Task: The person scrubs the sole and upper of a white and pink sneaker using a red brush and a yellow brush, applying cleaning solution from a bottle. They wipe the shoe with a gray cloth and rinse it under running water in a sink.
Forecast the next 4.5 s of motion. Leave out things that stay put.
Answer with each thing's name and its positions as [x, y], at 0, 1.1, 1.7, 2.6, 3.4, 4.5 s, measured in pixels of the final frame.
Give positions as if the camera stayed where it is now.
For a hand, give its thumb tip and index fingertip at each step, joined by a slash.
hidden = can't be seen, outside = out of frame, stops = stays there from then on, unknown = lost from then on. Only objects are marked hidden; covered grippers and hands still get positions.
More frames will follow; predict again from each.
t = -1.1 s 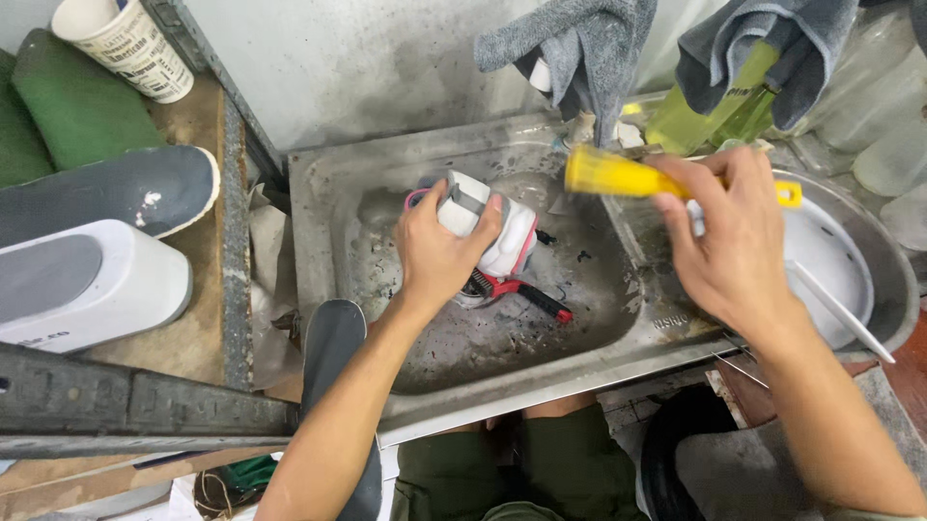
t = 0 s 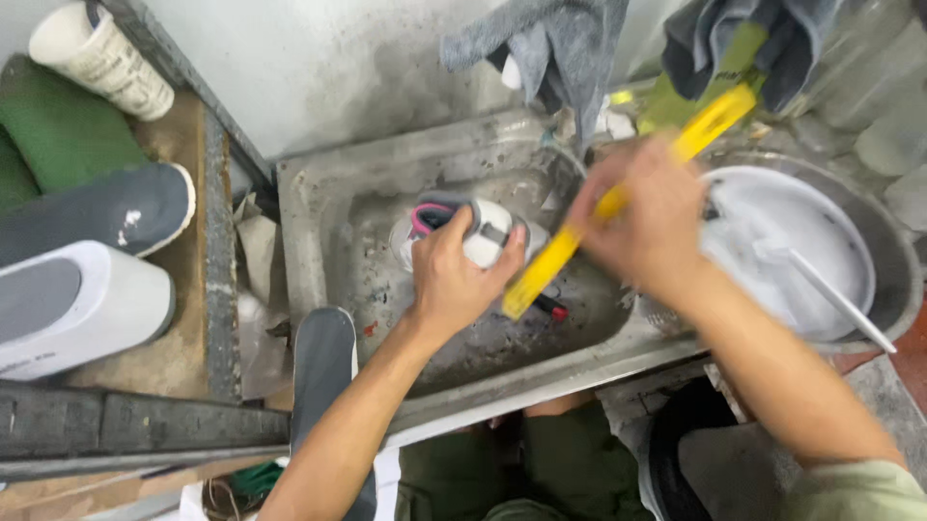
white and pink sneaker: [481, 237] [491, 205] [465, 190] [494, 196] [512, 212] [513, 216]
yellow long-handled brush: [627, 195] [646, 148] [633, 159] [589, 212] [615, 175] [647, 146]
left hand: [524, 234]/[486, 249] [479, 206]/[482, 184] [499, 213]/[487, 211] [539, 268]/[506, 277] [541, 289]/[525, 286] [526, 258]/[499, 271]
right hand: [612, 171]/[612, 173] [618, 141]/[606, 150] [604, 147]/[599, 151] [560, 196]/[563, 191] [603, 153]/[602, 146] [613, 151]/[615, 139]

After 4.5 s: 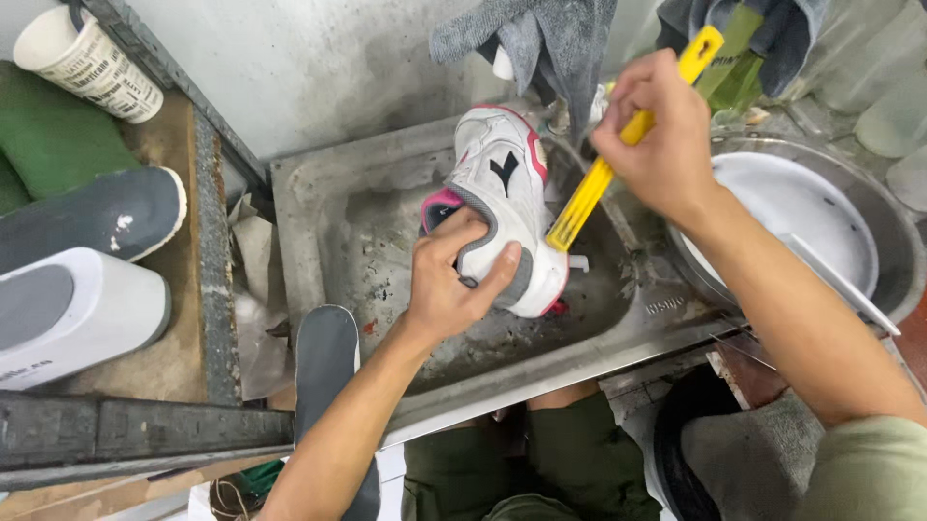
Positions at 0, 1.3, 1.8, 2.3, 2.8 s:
white and pink sneaker: [501, 211] [482, 193] [479, 205] [475, 226] [477, 229]
yellow long-handled brush: [634, 135] [597, 201] [638, 136] [619, 140] [583, 205]
left hand: [516, 253]/[490, 267] [509, 250]/[481, 264] [493, 225]/[477, 253] [481, 213]/[464, 217] [469, 216]/[461, 247]
right hand: [601, 141]/[602, 129] [580, 186]/[579, 182] [593, 140]/[598, 150] [557, 166]/[564, 173] [557, 178]/[555, 201]

